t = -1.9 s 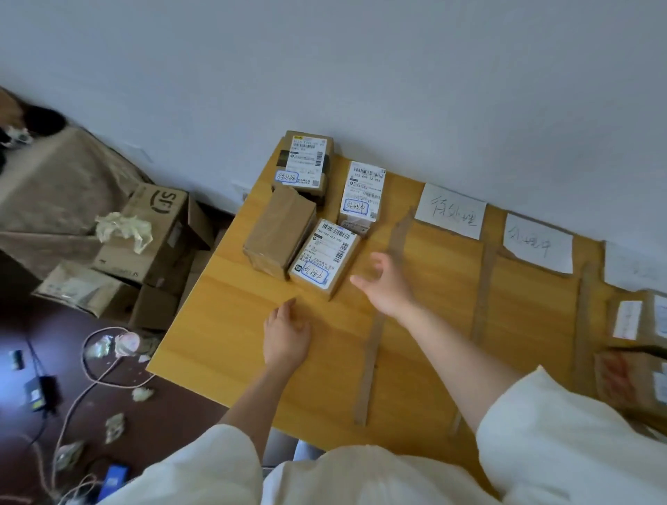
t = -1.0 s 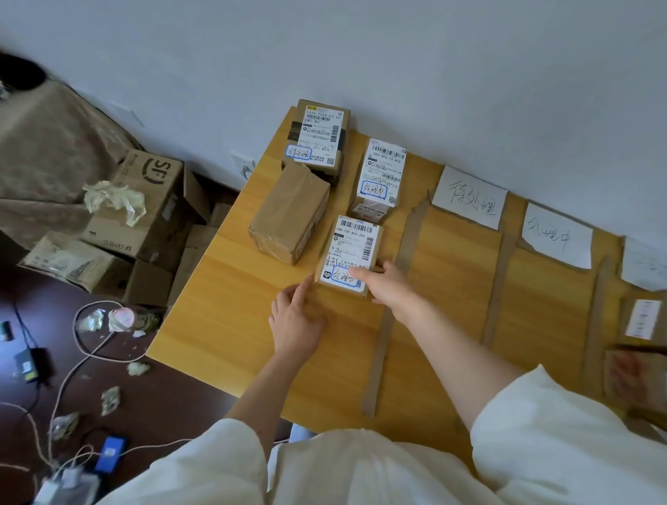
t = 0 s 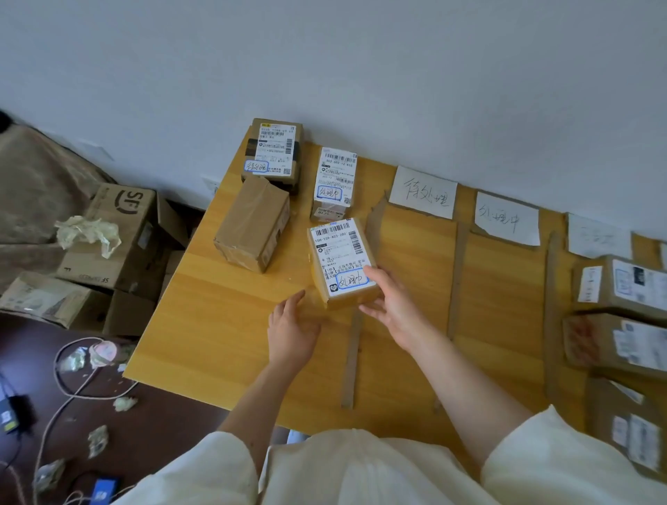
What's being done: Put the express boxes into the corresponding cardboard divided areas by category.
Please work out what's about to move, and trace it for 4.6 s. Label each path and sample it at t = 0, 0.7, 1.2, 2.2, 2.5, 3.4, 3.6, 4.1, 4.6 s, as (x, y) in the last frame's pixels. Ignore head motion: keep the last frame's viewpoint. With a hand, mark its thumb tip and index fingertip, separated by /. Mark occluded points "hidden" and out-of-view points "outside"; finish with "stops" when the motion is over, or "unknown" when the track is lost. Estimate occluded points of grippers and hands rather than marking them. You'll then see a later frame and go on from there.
small cardboard box with yellow tape and white label: (343, 261) (501, 283) (540, 273) (524, 259) stops
narrow cardboard box with white-covered top: (335, 183) (335, 183) (335, 183) (335, 183) (335, 183) (334, 181) (334, 185) (345, 231) (401, 272)
left hand: (318, 323)/(301, 290) (398, 323)/(396, 289) (413, 334)/(408, 297) (415, 329)/(408, 294) (374, 296)/(370, 267) (318, 306)/(310, 269) (316, 299)/(310, 264) (333, 284)/(322, 237) (377, 316)/(378, 270)
right hand: (365, 272)/(364, 268) (508, 294)/(496, 297) (540, 275)/(523, 292) (487, 282)/(482, 283) (434, 266)/(432, 268) (305, 195)/(345, 187) (309, 202)/(344, 195) (335, 245)/(363, 231) (411, 286)/(416, 282)

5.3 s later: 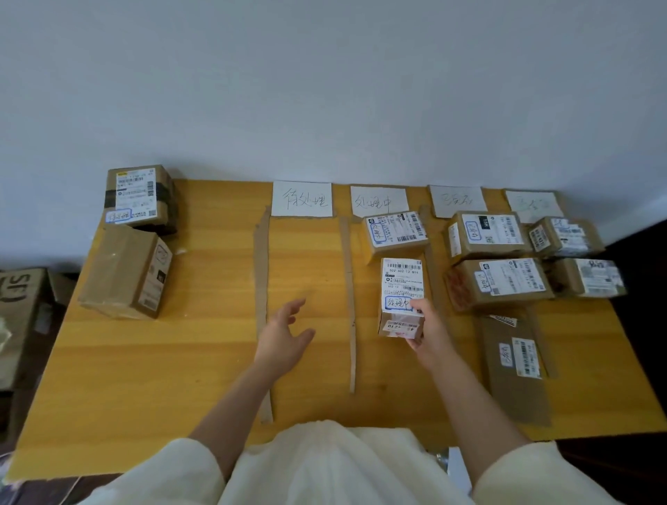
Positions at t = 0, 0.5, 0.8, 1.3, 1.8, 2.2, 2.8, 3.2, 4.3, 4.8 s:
brown taped box with black-marked label: (127, 271) (127, 271) (127, 271) (127, 271) (124, 278) (136, 278) (167, 288) (168, 296) (307, 252) (311, 234)
left hand: (313, 326)/(302, 297) (309, 327)/(300, 303) (275, 315)/(264, 295) (129, 327)/(99, 318) (113, 324)/(72, 306) (117, 326)/(84, 306) (128, 344)/(97, 326) (127, 349)/(97, 332) (207, 322)/(203, 307) (211, 312)/(205, 300)
right hand: (407, 304)/(403, 301) (423, 300)/(433, 300) (354, 269)/(367, 251) (160, 285)/(168, 259) (129, 280)/(70, 252) (136, 284)/(86, 263) (159, 304)/(125, 254) (148, 301)/(172, 271) (286, 268)/(296, 270) (284, 237)/(300, 254)

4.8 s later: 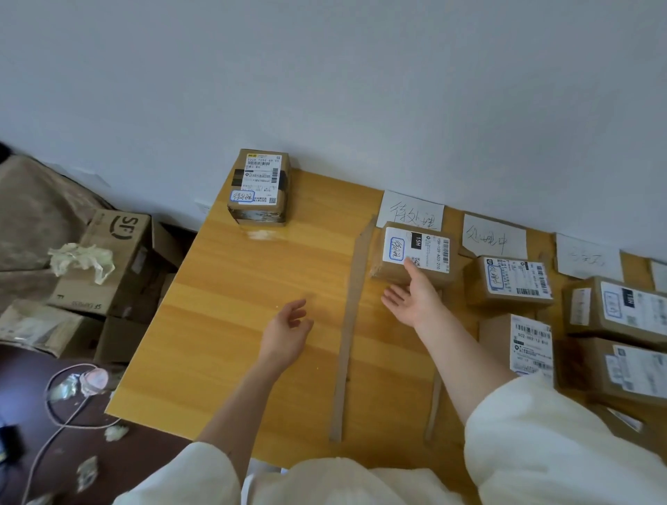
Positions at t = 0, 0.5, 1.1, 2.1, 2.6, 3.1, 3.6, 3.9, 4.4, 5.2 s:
cardboard box with black tape and white label: (260, 186) (260, 186) (260, 184) (266, 217) (290, 230) (366, 296) (399, 342) (420, 347) (413, 334) (416, 334)
left hand: (310, 316)/(304, 300) (286, 299)/(274, 280) (236, 221)/(214, 198) (241, 260)/(231, 232) (251, 282)/(253, 254) (304, 326)/(302, 305) (346, 342)/(340, 320) (359, 342)/(354, 319) (371, 329)/(372, 313) (398, 349)/(382, 327)
right hand: (399, 258)/(403, 276) (322, 252)/(325, 257) (268, 195)/(274, 197) (274, 216)/(285, 233) (304, 238)/(303, 250) (392, 315)/(381, 325) (434, 369)/(418, 378) (447, 377)/(436, 391) (447, 370)/(441, 371) (443, 362)/(437, 352)

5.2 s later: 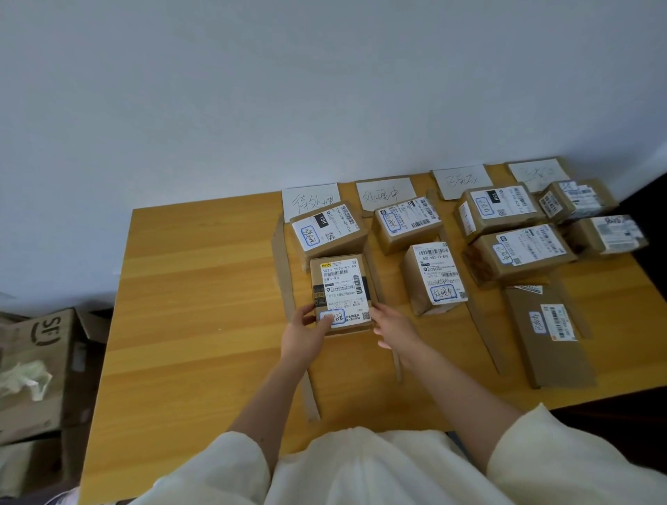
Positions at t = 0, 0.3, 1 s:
cardboard box with black tape and white label: (341, 294) (342, 293) (381, 309)
left hand: (330, 312)/(314, 302) (330, 311)/(309, 303) (324, 202)/(297, 175)
right hand: (371, 306)/(367, 302) (372, 304)/(369, 300) (588, 88)/(570, 114)

